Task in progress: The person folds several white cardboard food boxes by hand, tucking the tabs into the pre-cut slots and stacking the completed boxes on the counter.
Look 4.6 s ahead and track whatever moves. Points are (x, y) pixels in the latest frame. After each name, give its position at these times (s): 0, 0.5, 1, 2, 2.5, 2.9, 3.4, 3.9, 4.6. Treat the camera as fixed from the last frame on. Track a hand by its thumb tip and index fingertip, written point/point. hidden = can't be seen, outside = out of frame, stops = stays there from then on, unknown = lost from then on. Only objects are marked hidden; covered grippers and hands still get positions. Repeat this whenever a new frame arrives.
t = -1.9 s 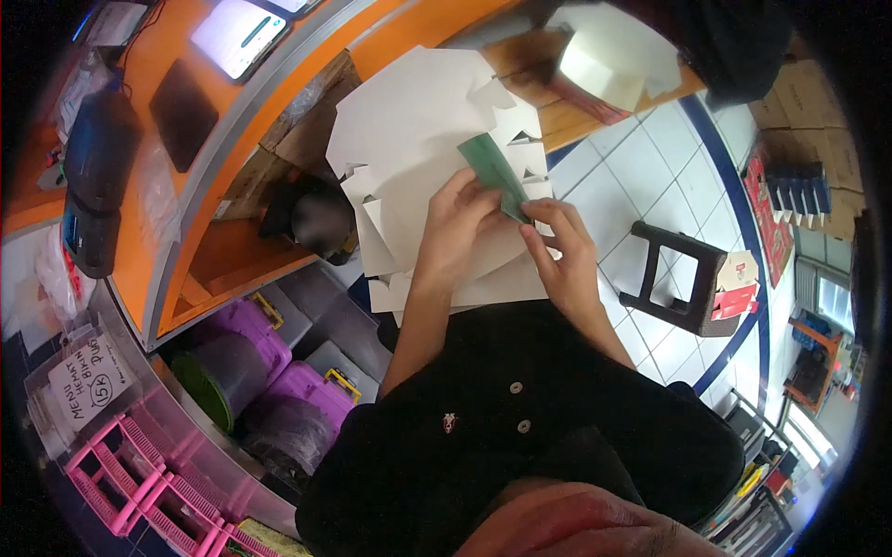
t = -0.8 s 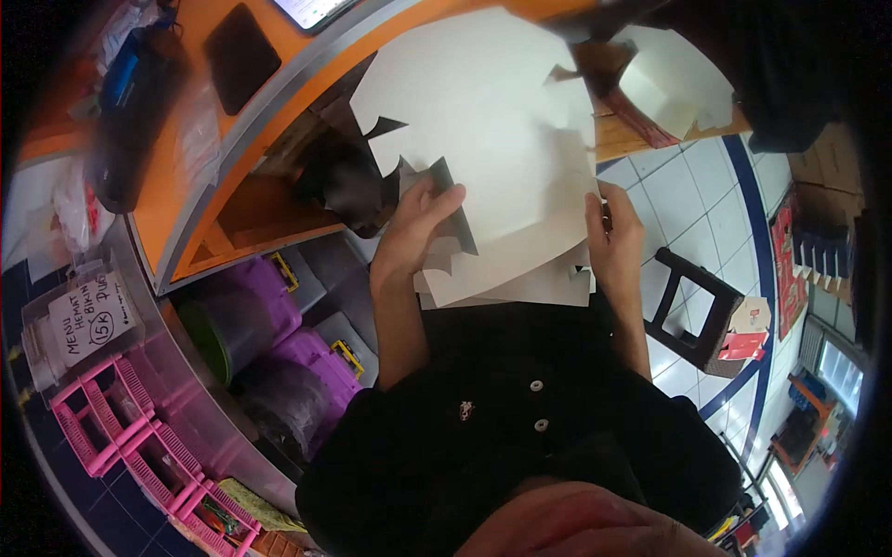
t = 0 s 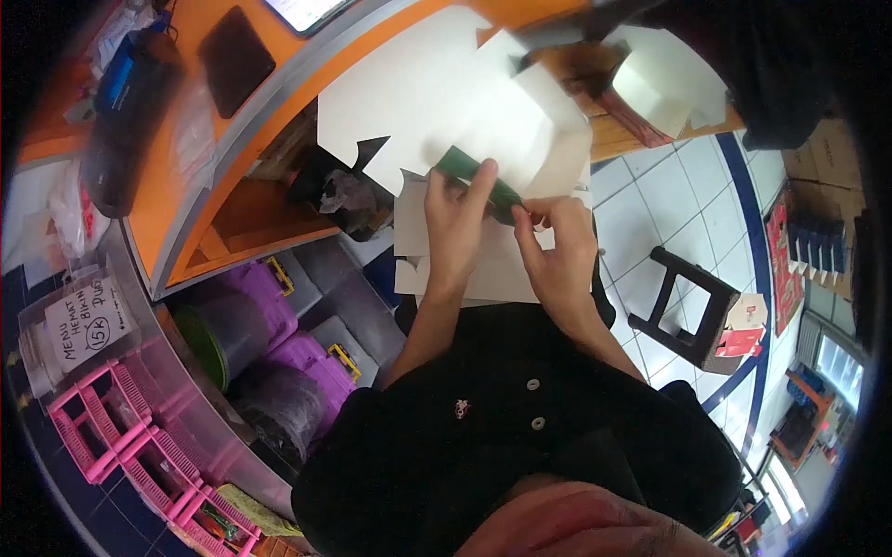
white cardboard food box: (467, 125) (480, 143) (490, 156) (512, 186) (497, 180) (478, 188) (493, 184) (494, 189) (497, 191)
left hand: (482, 163)/(473, 159) (399, 159)/(417, 155) (430, 173)/(431, 170) (515, 203)/(496, 195) (549, 191)/(545, 202) (543, 186)/(538, 187) (218, 99)/(218, 78) (226, 93)/(222, 76) (231, 92)/(207, 75)
right hand: (517, 217)/(524, 210) (499, 231)/(503, 219) (465, 230)/(462, 209) (590, 168)/(589, 168) (573, 174)/(574, 181) (559, 195)/(566, 192) (560, 183)/(565, 181) stops

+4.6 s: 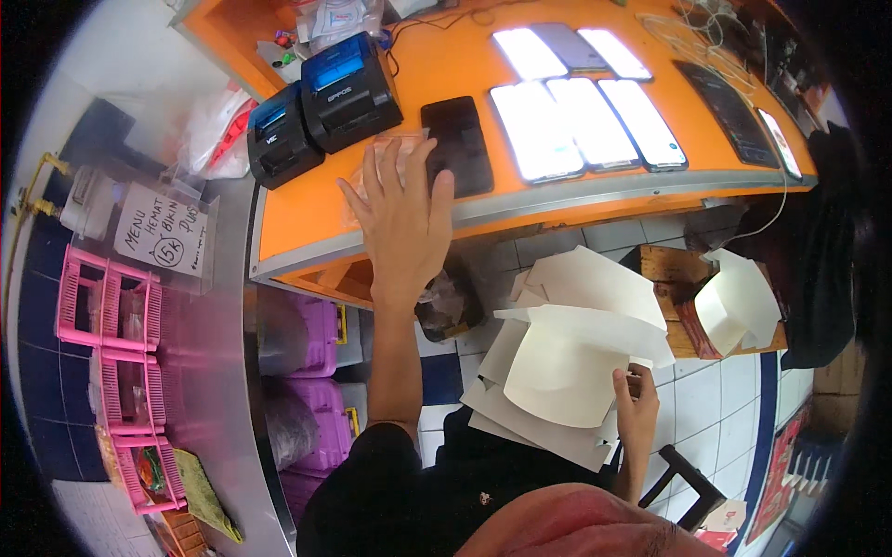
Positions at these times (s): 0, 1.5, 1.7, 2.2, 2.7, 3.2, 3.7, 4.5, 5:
white cardboard food box: (574, 359) (741, 299) (730, 296) (723, 301) (724, 298) (725, 296) (722, 300) stops
left hand: (441, 177)/(426, 144) (718, 266)/(705, 269) (706, 263)/(693, 269) (703, 259)/(696, 261) (703, 260)/(697, 263) (703, 260)/(697, 261) (706, 262)/(699, 261) (703, 267)/(692, 270) (704, 267)/(692, 266)
right hand: (620, 370)/(625, 369) (763, 327)/(759, 322) (755, 321)/(752, 320) (747, 330)/(741, 324) (744, 326)/(739, 321) (742, 325)/(737, 320) (740, 316)/(738, 312) (735, 322)/(728, 327) (734, 323)/(727, 329)

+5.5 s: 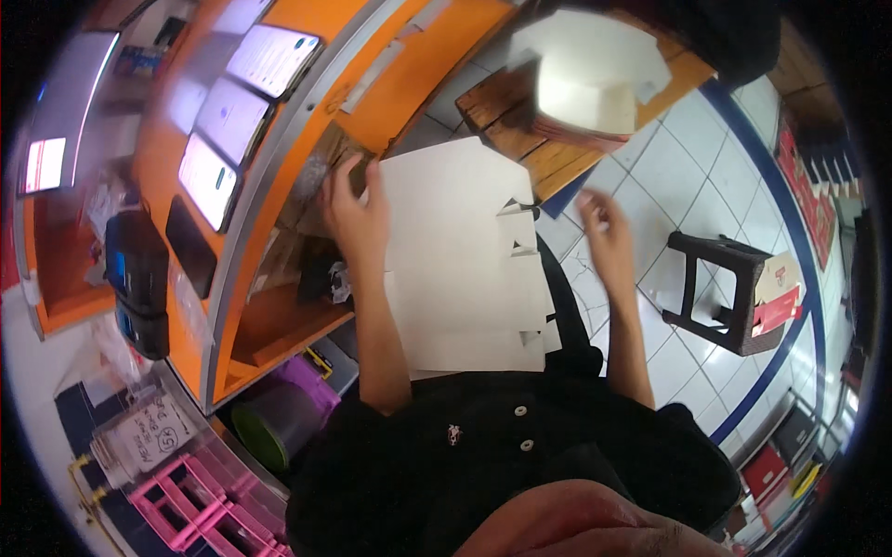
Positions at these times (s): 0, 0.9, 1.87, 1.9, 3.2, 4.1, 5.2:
white cardboard food box: (457, 262) (450, 282) (446, 279) (443, 278) (443, 261) (412, 269) (391, 248)
left hand: (377, 167)/(353, 159) (377, 278)/(341, 254) (390, 334)/(376, 334) (391, 335)/(378, 334) (474, 262)/(479, 258) (489, 287)/(485, 271) (391, 277)/(398, 270)
right hand: (574, 202)/(584, 190) (524, 265)/(547, 242) (549, 246)/(544, 236) (548, 249)/(544, 238) (546, 278)/(559, 244) (500, 286)/(505, 274) (474, 318)/(484, 267)

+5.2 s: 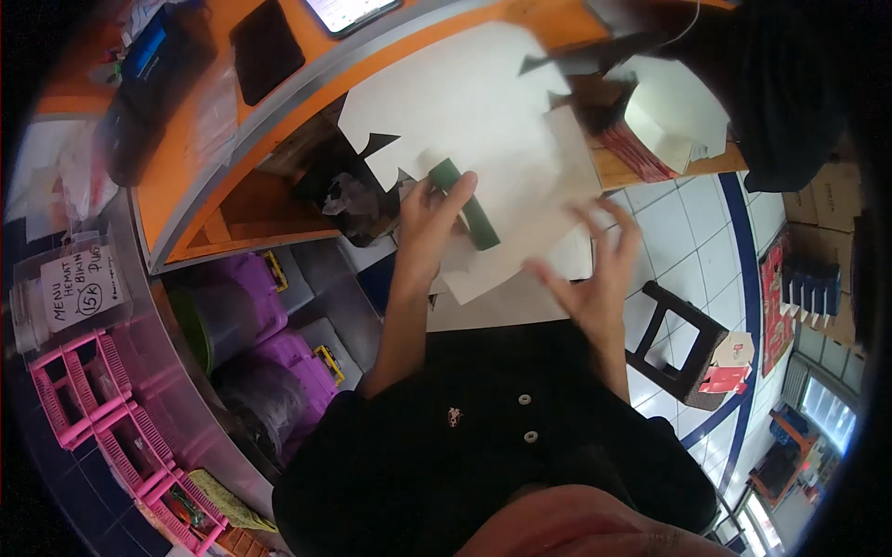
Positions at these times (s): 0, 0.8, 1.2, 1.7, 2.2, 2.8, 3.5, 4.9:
white cardboard food box: (474, 153) (517, 150) (516, 173) (542, 201) (526, 205) (516, 221) (673, 152) (657, 113)
left hand: (470, 176)/(466, 178) (460, 176)/(476, 181) (453, 183)/(451, 182) (476, 213)/(472, 205) (506, 224)/(489, 211) (564, 230)/(560, 238) (638, 185)/(630, 200) (622, 83)/(611, 83)
right hand: (544, 245)/(581, 200) (507, 245)/(522, 236) (485, 250)/(491, 244) (484, 243)/(487, 215) (611, 206)/(612, 206) (584, 222)/(586, 228) (710, 203)/(703, 186) (685, 138)/(675, 136)

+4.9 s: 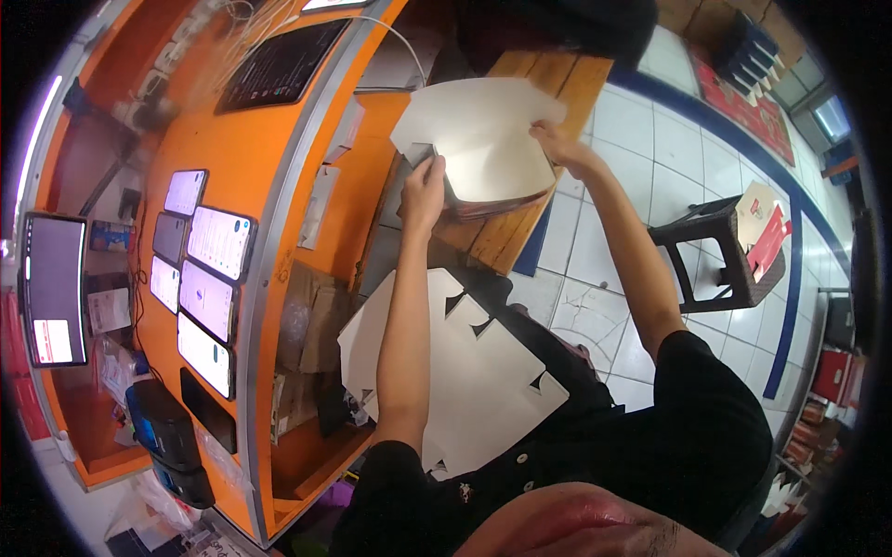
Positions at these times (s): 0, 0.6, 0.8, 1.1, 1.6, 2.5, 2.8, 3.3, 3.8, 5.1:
white cardboard food box: (453, 373) (453, 373) (453, 373) (440, 380) (440, 381) (436, 389) (436, 387) (438, 393) (418, 382) (420, 365)
left hand: (435, 160)/(435, 161) (392, 242)/(390, 235) (365, 387)/(353, 387) (395, 414)/(375, 414) (393, 418)/(378, 416) (451, 438)/(412, 418) (462, 443)/(427, 420) (409, 441)/(390, 426) (403, 430)/(390, 427) (463, 356)/(472, 352)
right hand: (528, 129)/(523, 131) (529, 153)/(538, 146) (509, 300)/(520, 278) (502, 338)/(513, 318) (507, 331)/(515, 316) (514, 350)/(506, 316) (510, 348)/(504, 320) (505, 345)/(507, 315) (497, 381)/(486, 332) (509, 386)/(488, 336)

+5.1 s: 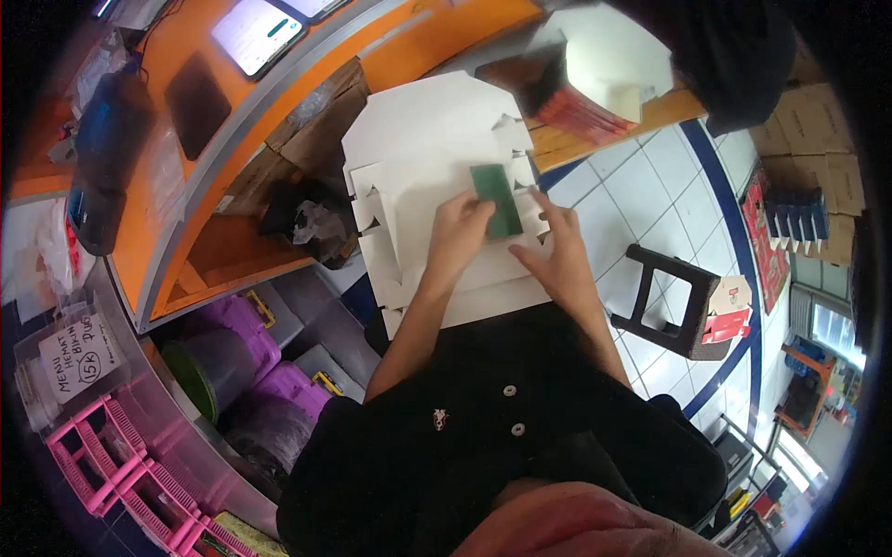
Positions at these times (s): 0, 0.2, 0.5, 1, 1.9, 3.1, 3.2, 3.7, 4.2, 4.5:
white cardboard food box: (439, 188) (425, 181) (424, 175) (434, 189) (459, 162) (463, 143) (459, 156) (485, 172) (480, 187) (467, 183)
left hand: (489, 201)/(493, 206) (488, 198)/(496, 192) (504, 214)/(511, 198) (461, 212)/(461, 188) (440, 195)/(441, 186) (425, 172)/(443, 179) (392, 166)/(412, 173) (429, 201)/(427, 199) (417, 209)/(411, 211) (446, 211)/(429, 213)
right hand: (517, 252)/(532, 193) (534, 242)/(549, 206) (519, 238)/(522, 220) (528, 213)/(531, 200) (562, 206)/(561, 194) (487, 236)/(498, 225) (477, 244)/(483, 224) (452, 232)/(449, 208) (543, 175)/(560, 155) (554, 161)/(557, 163)

